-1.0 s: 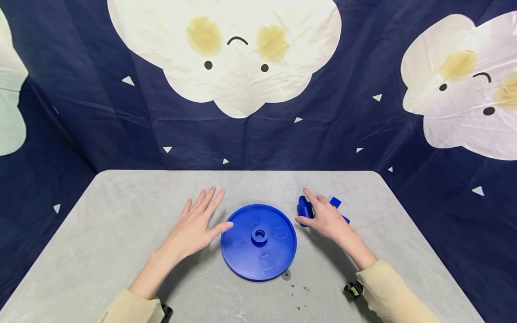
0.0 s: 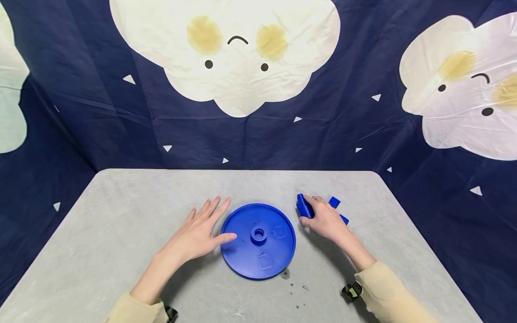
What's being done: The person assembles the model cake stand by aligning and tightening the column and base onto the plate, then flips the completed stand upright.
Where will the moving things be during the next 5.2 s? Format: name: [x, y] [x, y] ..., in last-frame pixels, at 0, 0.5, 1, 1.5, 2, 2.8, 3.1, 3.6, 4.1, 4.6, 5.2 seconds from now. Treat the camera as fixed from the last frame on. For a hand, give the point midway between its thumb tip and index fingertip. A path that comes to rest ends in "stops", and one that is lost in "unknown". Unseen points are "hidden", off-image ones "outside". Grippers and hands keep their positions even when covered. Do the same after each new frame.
blue cylindrical column: [305, 207] [305, 205] [305, 204] [300, 204] [294, 206] [288, 210] [287, 211] [282, 212] [279, 216] [274, 220] [269, 223]
left hand: [224, 217] [223, 223] [224, 233] [222, 235] [222, 237] stops
right hand: [296, 207] [299, 205] [299, 205] [295, 204] [290, 206] [282, 209] [281, 211] [277, 212] [274, 211] [269, 215] [263, 218]

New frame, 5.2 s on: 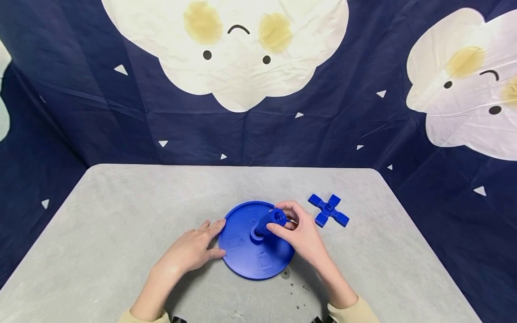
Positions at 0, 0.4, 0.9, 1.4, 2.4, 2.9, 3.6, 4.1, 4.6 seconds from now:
blue cylindrical column: [271, 223] [267, 226] [261, 229] stops
right hand: [264, 218] [260, 219] [252, 221] [254, 216] stops

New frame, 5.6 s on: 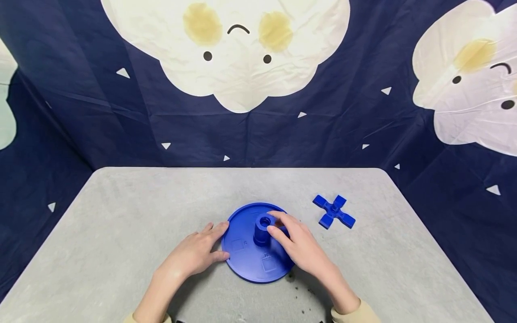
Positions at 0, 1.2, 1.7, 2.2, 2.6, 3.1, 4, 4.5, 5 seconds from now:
right hand: [259, 220] [257, 222] [279, 215] [304, 208] [318, 208] [334, 207] [340, 220] [340, 222] [341, 211]

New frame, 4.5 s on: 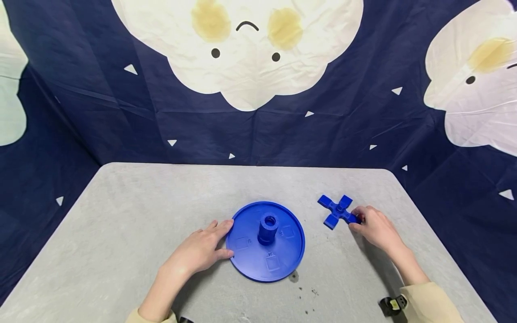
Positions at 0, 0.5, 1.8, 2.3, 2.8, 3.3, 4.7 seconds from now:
blue cross-shaped base: [338, 211] [340, 206] [341, 192] [335, 194] [322, 196] [308, 198] [271, 211]
right hand: [345, 223] [347, 212] [344, 182] [333, 180] [315, 179] [299, 182] [251, 224]

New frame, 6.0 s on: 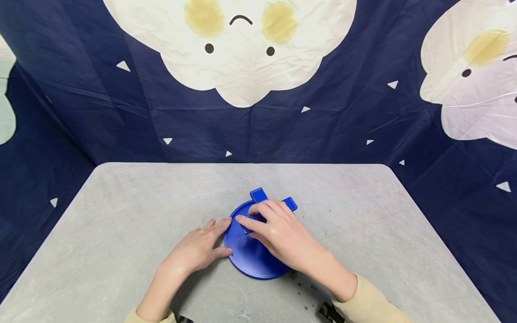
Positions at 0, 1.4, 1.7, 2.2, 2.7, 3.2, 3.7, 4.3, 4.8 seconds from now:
right hand: [236, 228] [256, 211] [259, 212] [266, 212] [268, 220] [273, 214] [275, 218] [272, 212] [273, 216]

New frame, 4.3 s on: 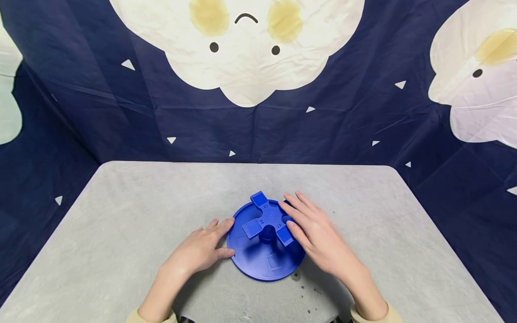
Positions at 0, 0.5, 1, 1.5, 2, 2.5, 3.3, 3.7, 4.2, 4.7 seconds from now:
right hand: [276, 213] [276, 218] [276, 217] [277, 217] [279, 216] [275, 221] [270, 223] [271, 225] [263, 233] [255, 233]

